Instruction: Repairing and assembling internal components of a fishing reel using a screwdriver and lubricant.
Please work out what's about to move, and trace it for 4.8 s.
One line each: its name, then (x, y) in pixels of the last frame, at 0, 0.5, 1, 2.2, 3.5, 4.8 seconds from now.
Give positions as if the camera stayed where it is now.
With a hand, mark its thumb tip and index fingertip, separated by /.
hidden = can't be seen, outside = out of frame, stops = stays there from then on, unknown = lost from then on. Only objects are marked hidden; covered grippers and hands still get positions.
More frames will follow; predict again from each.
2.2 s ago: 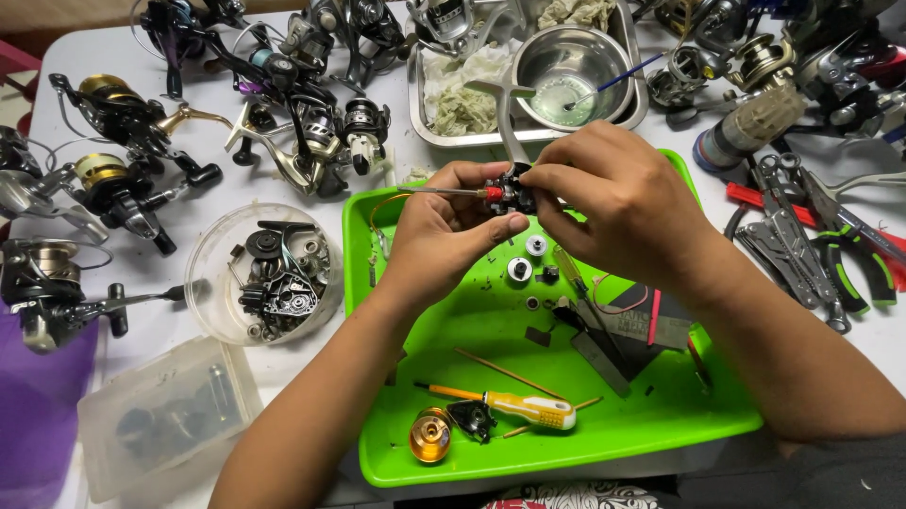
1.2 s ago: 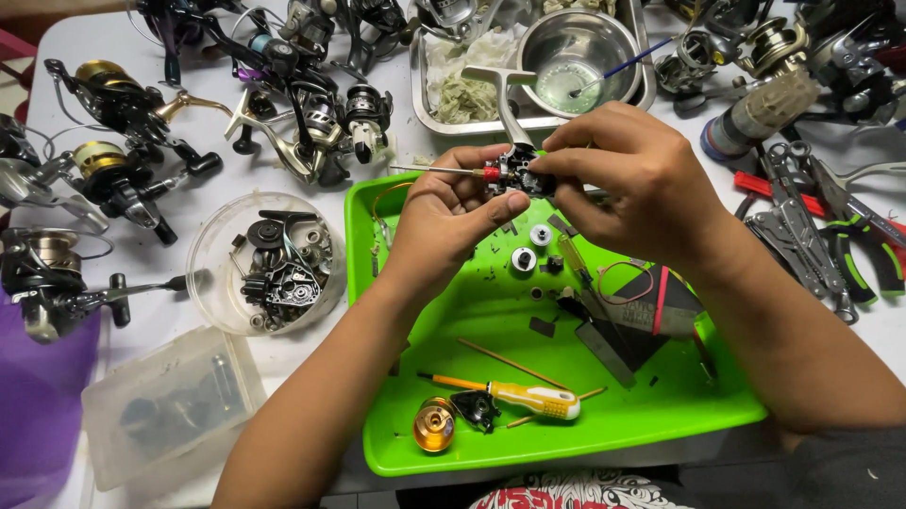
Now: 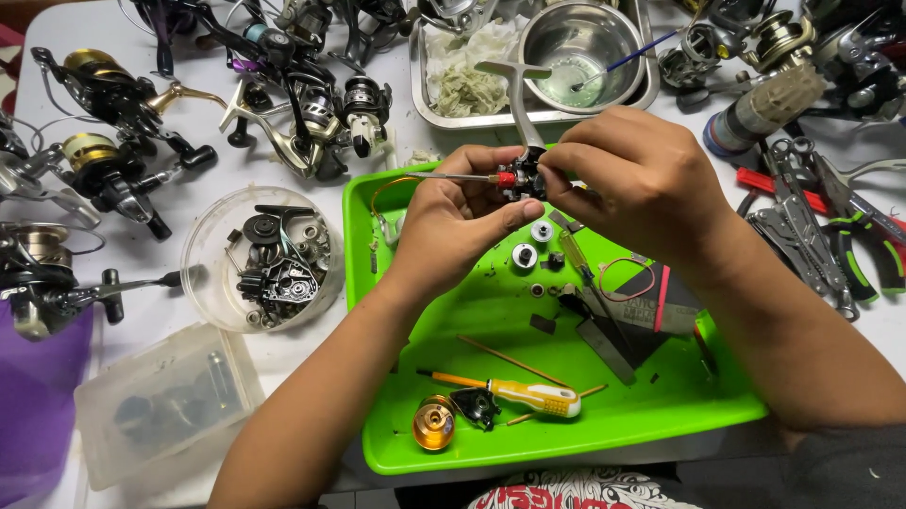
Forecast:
open fishing reel body with silver foot and red-collared shaft: (525, 175) (526, 177) (523, 175) (508, 167) (475, 187) (471, 182)
left hand: (537, 210)/(521, 157) (538, 209)/(522, 158) (538, 209)/(521, 156) (518, 188)/(505, 145) (473, 184)/(444, 143) (464, 172)/(436, 138)
right hand: (542, 156)/(554, 163) (536, 166)/(542, 167) (533, 160)/(550, 167) (543, 173)/(524, 157) (519, 200)/(497, 191) (508, 221)/(524, 212)

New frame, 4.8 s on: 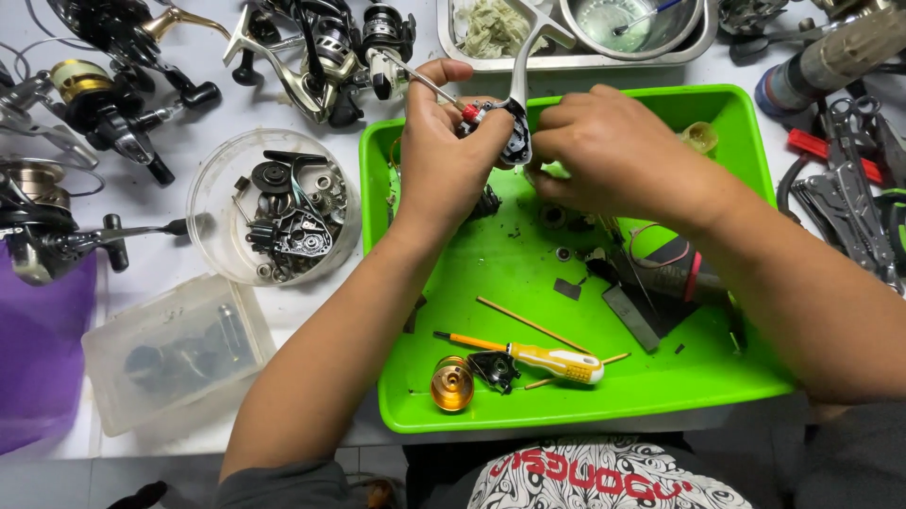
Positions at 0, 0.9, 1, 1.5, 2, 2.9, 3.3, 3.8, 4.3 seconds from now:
open fishing reel body with silver foot and red-collared shaft: (504, 130) (521, 145) stops
left hand: (498, 118)/(468, 78) (526, 133)/(500, 94) (528, 132)/(499, 95) (521, 133)/(497, 95) stops
right hand: (538, 178)/(556, 168) (533, 129)/(536, 127) (529, 131)/(539, 131) (523, 126)/(545, 137) (530, 118)/(545, 129) (539, 130)/(539, 134) (534, 126)/(542, 134) (528, 117)/(548, 135) (528, 116)/(548, 135)

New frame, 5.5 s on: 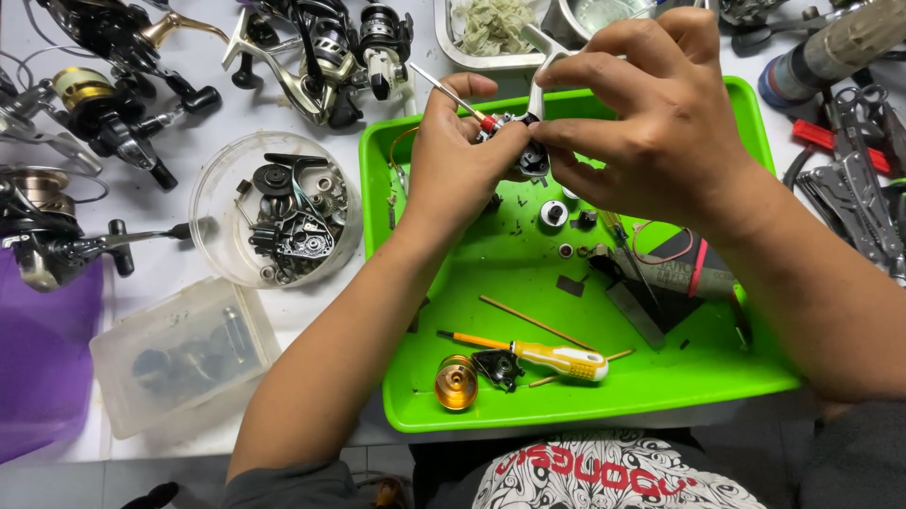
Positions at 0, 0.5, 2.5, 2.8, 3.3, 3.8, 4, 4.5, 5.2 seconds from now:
open fishing reel body with silver foot and red-collared shaft: (520, 143) (519, 140) (506, 134) (499, 142) (493, 134) (507, 134) (511, 136) (509, 135) (520, 145)
yellow and white screwdriver: (538, 355) (538, 355) hidden hidden hidden (538, 351) (511, 346) (651, 266) (652, 35)
left hand: (517, 129)/(493, 93) (515, 127)/(493, 92) (511, 125)/(482, 83) (503, 126)/(473, 88) (498, 122)/(467, 82) (509, 123)/(478, 83) (511, 125)/(483, 84) (509, 124)/(482, 83) (516, 137)/(496, 95)
right hand: (538, 127)/(537, 136) (541, 135)/(529, 132) (767, 33)/(763, 6) outside (854, 194)/(839, 177) (565, 372)/(573, 351) (558, 353)/(543, 347) (647, 286)/(617, 227) (668, 50)/outside

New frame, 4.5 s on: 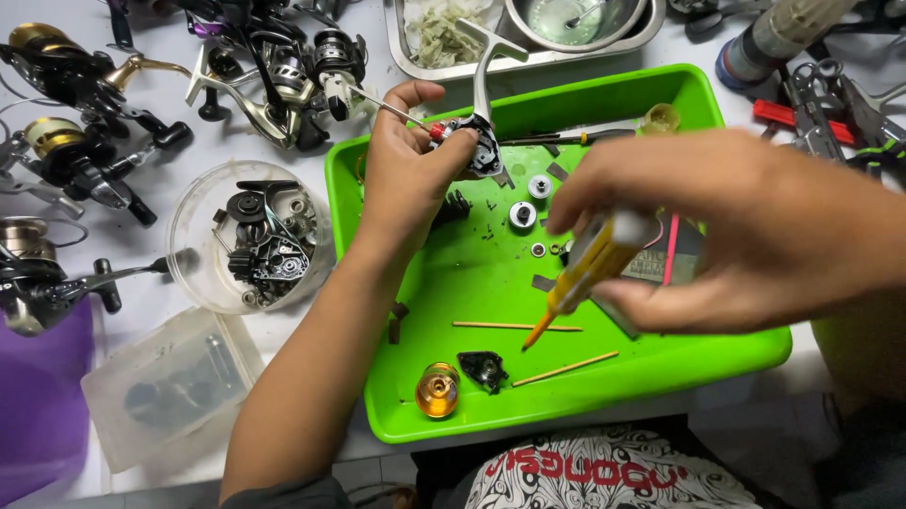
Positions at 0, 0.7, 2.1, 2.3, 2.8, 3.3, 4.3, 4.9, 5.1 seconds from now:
open fishing reel body with silver foot and red-collared shaft: (471, 144) (483, 153) (424, 135) (420, 133) (420, 132) (445, 144) (458, 152) stops
yellow and white screwdriver: (586, 269) (572, 45) (508, 129) (502, 134) (520, 130) (578, 66) (540, 100) (528, 104) (518, 115)
left hand: (470, 134)/(440, 96) (477, 146)/(456, 107) (418, 125)/(387, 94) (416, 124)/(384, 94) (416, 120)/(383, 93) (445, 134)/(413, 94) (460, 148)/(433, 104) stops
right hand: (603, 284)/(566, 230) (600, 54)/outside (530, 143)/(526, 91) (524, 151)/(502, 92) (540, 139)/(542, 63) (642, 52)/(652, 36) (568, 119)/(664, 15) (548, 120)/(649, 17) (517, 132)/(610, 41)

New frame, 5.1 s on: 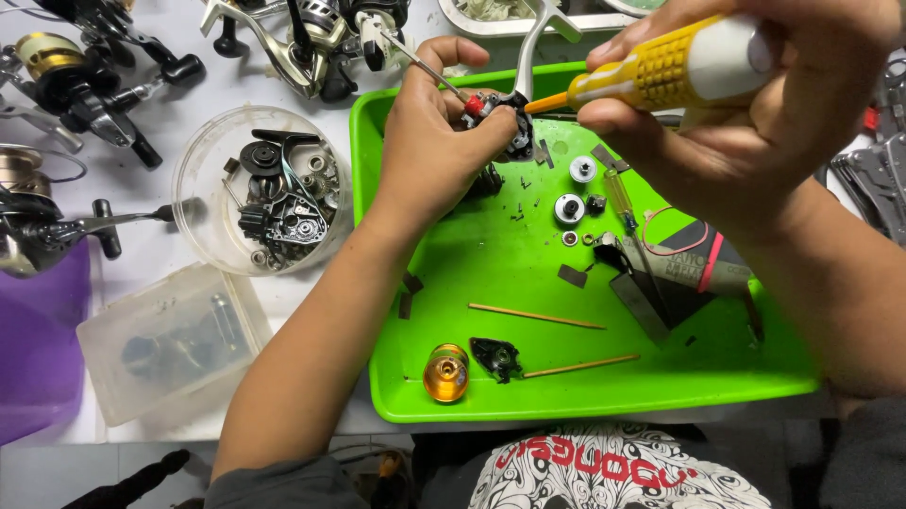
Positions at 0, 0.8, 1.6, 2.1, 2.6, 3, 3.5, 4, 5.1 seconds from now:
open fishing reel body with silver foot and red-collared shaft: (504, 123) (501, 123) (501, 123) (489, 107) (504, 131) (507, 133) (507, 138) (497, 126) (468, 94)
yellow and white screwdriver: (623, 82) (617, 71) (645, 53) (632, 56) (634, 49) (620, 63) (656, 56) (627, 91) (551, 133)
left hand: (505, 119)/(484, 65) (503, 121)/(482, 68) (503, 118)/(479, 67) (493, 92)/(461, 43) (502, 123)/(487, 66) (506, 124)/(491, 66) (506, 131)/(494, 75) (496, 117)/(476, 61) (467, 76)/(424, 33)
right hand: (592, 105)/outside (628, 101)/outside (641, 64)/outside (618, 47)/outside (618, 41)/outside (601, 55)/(648, 19) (647, 46)/(773, 4) (603, 91)/(675, 5) (520, 150)/(538, 84)

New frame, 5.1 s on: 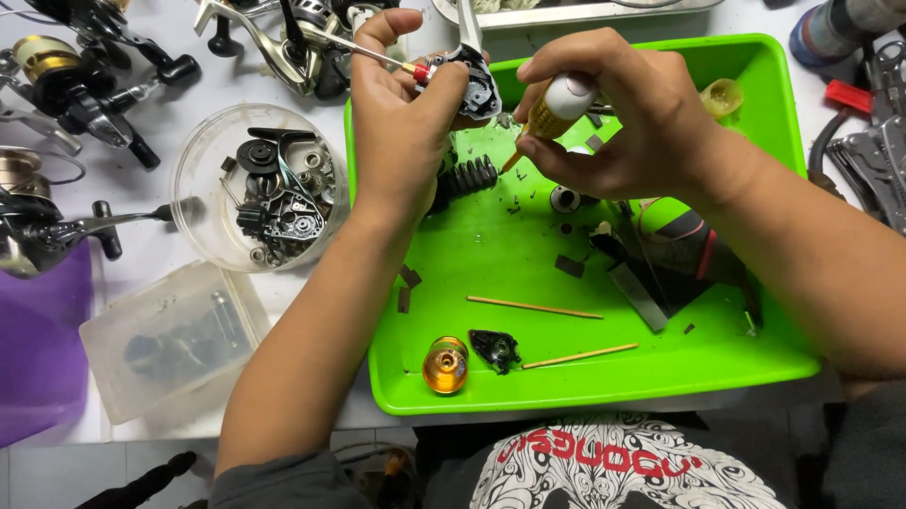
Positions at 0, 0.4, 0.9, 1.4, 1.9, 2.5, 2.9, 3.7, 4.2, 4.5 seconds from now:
open fishing reel body with silver foot and red-collared shaft: (463, 85) (464, 84) (488, 98) (493, 103) stops
yellow and white screwdriver: (546, 120) (572, 94) outside outside (655, 2) (655, 5) (651, 13) (647, 21) (658, 11) (662, 6)
left hand: (461, 67)/(417, 24) (461, 69)/(420, 23) (483, 89)/(453, 35) (488, 96)/(460, 41) (489, 97)/(461, 41) (491, 95)/(463, 43) (491, 90)/(464, 43) (498, 82)/(466, 44) stops
right hand: (516, 139)/(531, 71) (539, 108)/(575, 30) outside outside outside outside (657, 4)/outside (637, 26)/outside outside outside

